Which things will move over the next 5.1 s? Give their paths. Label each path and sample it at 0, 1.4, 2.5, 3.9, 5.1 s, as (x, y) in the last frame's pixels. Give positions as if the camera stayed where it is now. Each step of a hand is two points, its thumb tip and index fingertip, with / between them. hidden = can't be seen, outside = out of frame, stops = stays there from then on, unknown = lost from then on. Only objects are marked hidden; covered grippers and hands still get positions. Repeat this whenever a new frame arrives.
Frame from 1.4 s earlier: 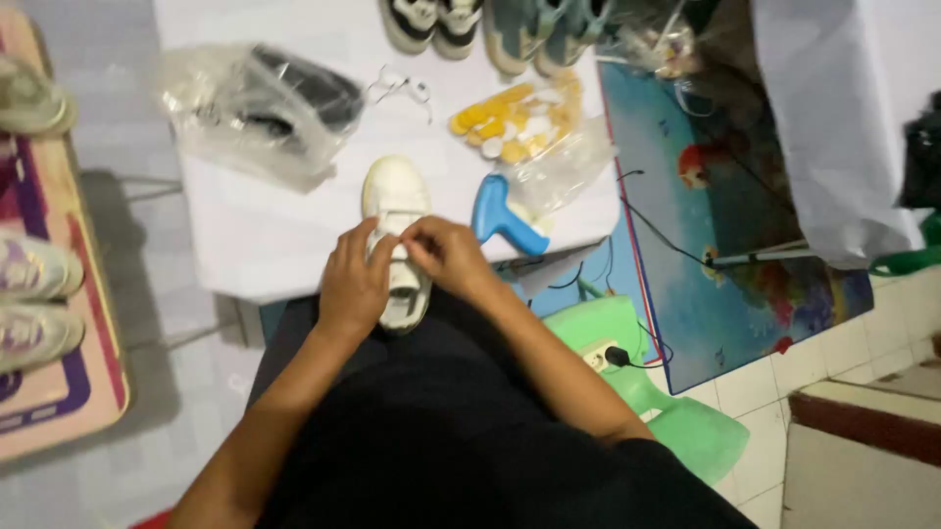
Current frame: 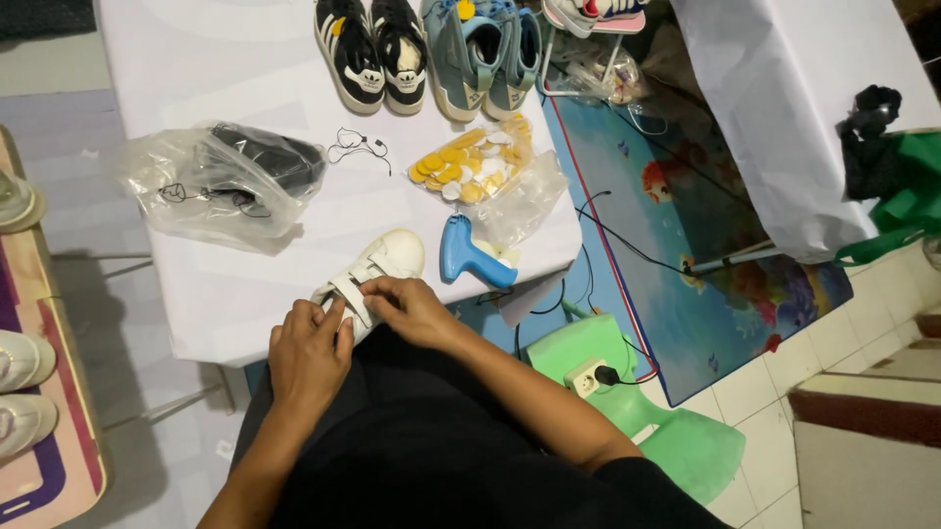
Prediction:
round yellow tag on black string: hidden (398, 331) hidden (364, 284) (373, 279)
left hand: (350, 321)/(342, 304) (340, 313)/(337, 303) (330, 303)/(330, 303) (246, 287)/(254, 285) (316, 290)/(321, 274)
right hand: (371, 301)/(361, 297) (360, 314)/(349, 304) (364, 305)/(357, 292) (382, 289)/(382, 281) (392, 273)/(389, 269)

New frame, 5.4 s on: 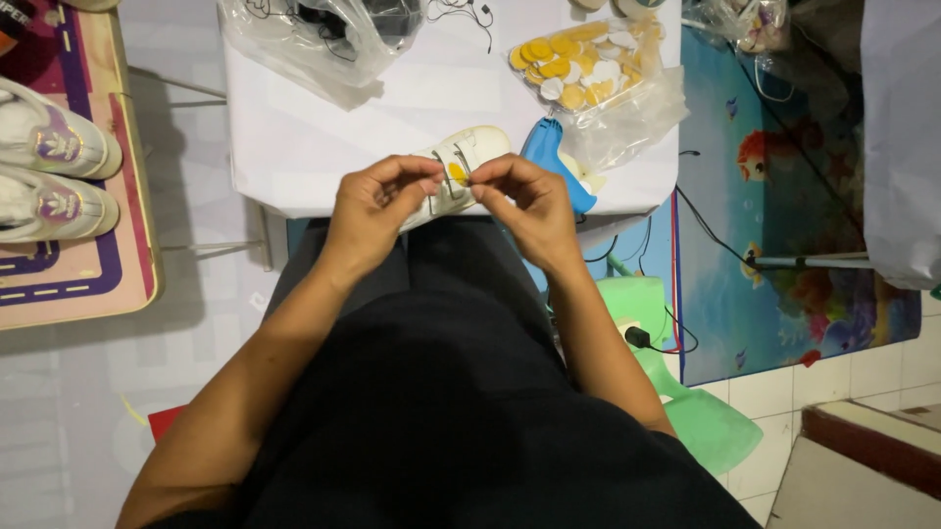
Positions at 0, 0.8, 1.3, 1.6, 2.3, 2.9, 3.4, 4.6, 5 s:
round yellow tag on black string: (457, 173) (443, 191) (435, 200) (432, 201) (444, 200) (445, 208) (459, 199) (449, 201) (457, 200)
left hand: (431, 186)/(441, 166) (441, 199)/(445, 186) (432, 206)/(441, 199) (428, 208)/(440, 205) (438, 204)/(441, 195) (430, 196)/(433, 193) (461, 226)/(462, 223) (443, 216)/(448, 212) (449, 216)/(450, 196)
right hand: (472, 190)/(471, 176) (443, 206)/(442, 179) (433, 207)/(429, 190) (436, 205)/(434, 196) (446, 207)/(446, 202) (481, 216)/(485, 200) (459, 249)/(465, 210) (452, 216)/(451, 200) (463, 210)/(468, 193)

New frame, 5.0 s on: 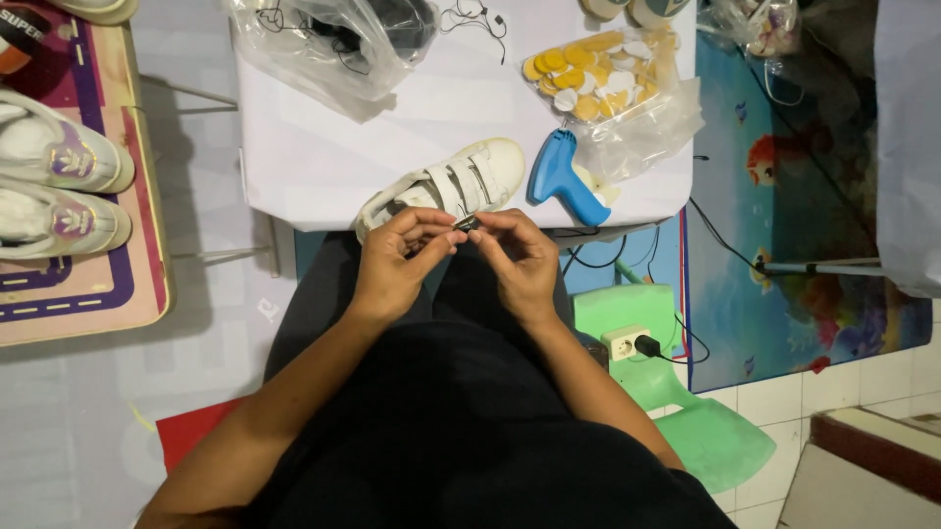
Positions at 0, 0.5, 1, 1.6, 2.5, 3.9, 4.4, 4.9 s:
round yellow tag on black string: (465, 222) (462, 216) (461, 215) (462, 216) (477, 215) (469, 220) (502, 216) (483, 225)
left hand: (457, 238)/(457, 219) (458, 239)/(459, 228) (458, 241)/(458, 230) (459, 242)/(456, 233) (453, 240)/(454, 229) (467, 255)/(467, 245) (451, 236)/(460, 226) (445, 224)/(455, 223)
right hand: (470, 232)/(476, 215) (463, 238)/(471, 222) (464, 241)/(469, 225) (461, 243)/(469, 224) (468, 245)/(466, 220) (461, 259)/(461, 241) (534, 224)/(522, 213) (520, 227)/(512, 218)

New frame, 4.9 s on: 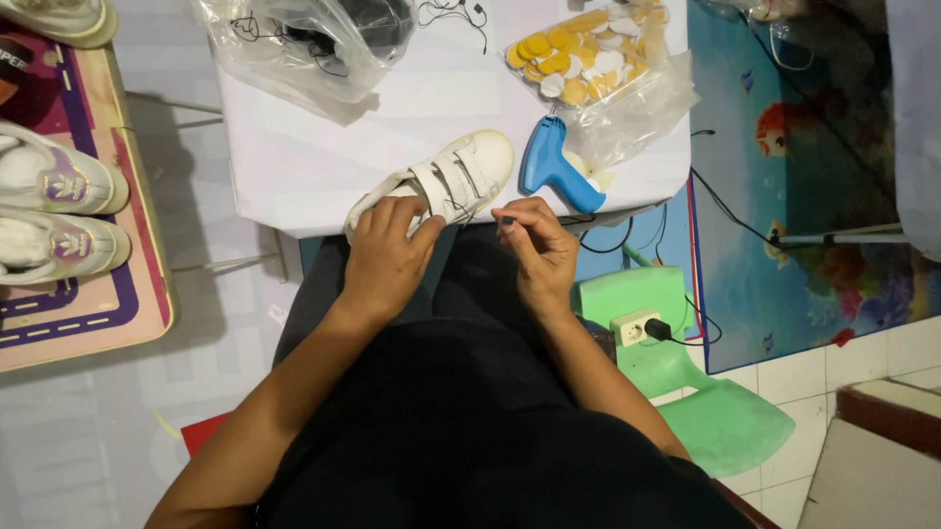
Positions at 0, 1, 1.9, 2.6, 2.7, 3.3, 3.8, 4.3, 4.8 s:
round yellow tag on black string: (468, 219) (465, 219) (458, 207) stops
left hand: (431, 221)/(440, 219) (442, 220)/(431, 226) (419, 208)/(413, 200) (444, 230)/(456, 226) (445, 232)/(457, 228) (457, 238)/(460, 230) (462, 241)/(462, 235) (454, 238)/(463, 239) (451, 234)/(461, 241)
right hand: (504, 219)/(495, 210) (508, 221)/(495, 221) (518, 213)/(499, 208) (469, 238)/(460, 235) (469, 239)/(461, 234) (465, 241)/(463, 233) (464, 241)/(469, 234) (458, 246)/(459, 228) (457, 246)/(461, 230)

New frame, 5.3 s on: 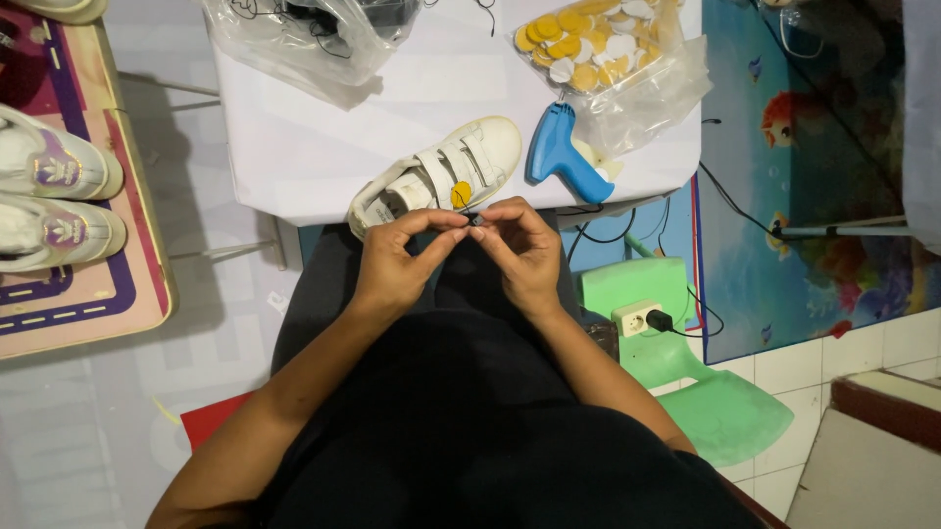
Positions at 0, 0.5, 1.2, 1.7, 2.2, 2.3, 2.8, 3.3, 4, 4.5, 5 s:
round yellow tag on black string: (460, 194) (458, 194) (460, 193) (461, 191) (464, 193) (465, 194) (465, 194) (466, 187) (469, 175) (475, 189) (464, 193)
left hand: (465, 235)/(469, 221) (463, 234)/(464, 228) (464, 239)/(461, 233) (462, 239)/(459, 235) (448, 223)/(446, 212) (426, 212)/(427, 206) (438, 230)/(458, 217) (454, 208)/(449, 212) (438, 196)/(452, 181) (454, 204)/(465, 192) (462, 214)/(449, 187)
right hand: (468, 229)/(479, 216) (466, 233)/(478, 221) (475, 233)/(474, 223) (466, 236)/(461, 228) (527, 202)/(521, 195) (536, 194)/(531, 189) (531, 193)/(525, 188) (527, 197)/(522, 193) (522, 174)/(515, 167) (500, 187)/(494, 178) (474, 199)/(470, 191)

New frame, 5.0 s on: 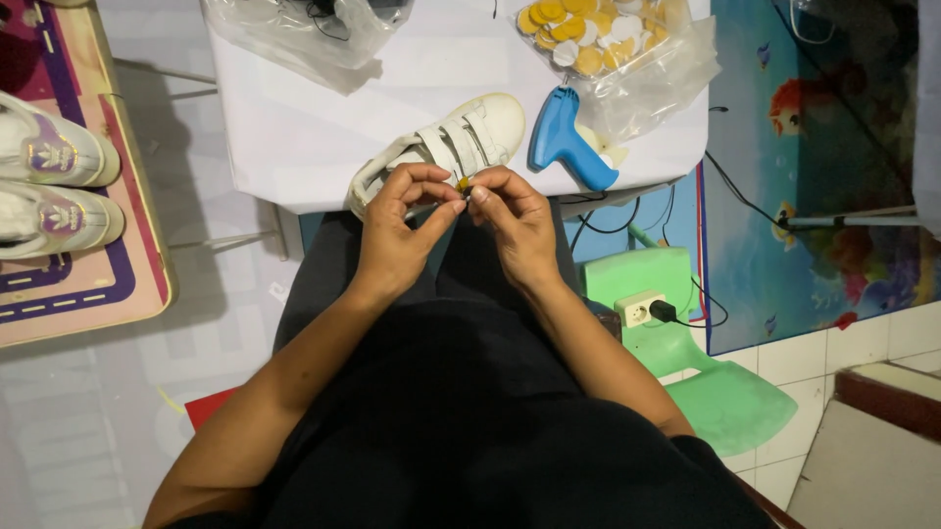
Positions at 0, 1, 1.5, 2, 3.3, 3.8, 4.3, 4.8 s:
left hand: (463, 205)/(449, 177) (463, 205)/(459, 188) (454, 205)/(458, 196) (460, 223)/(464, 216) (364, 168)/(371, 144) (390, 173)/(398, 169) (471, 148)/(475, 140) (458, 176)/(455, 163)
right hand: (475, 189)/(470, 182) (469, 196)/(464, 192) (465, 204)/(458, 193) (487, 201)/(484, 189) (482, 193)/(481, 183) (480, 195)/(479, 184) (463, 170)/(463, 164) (480, 129)/(479, 138)

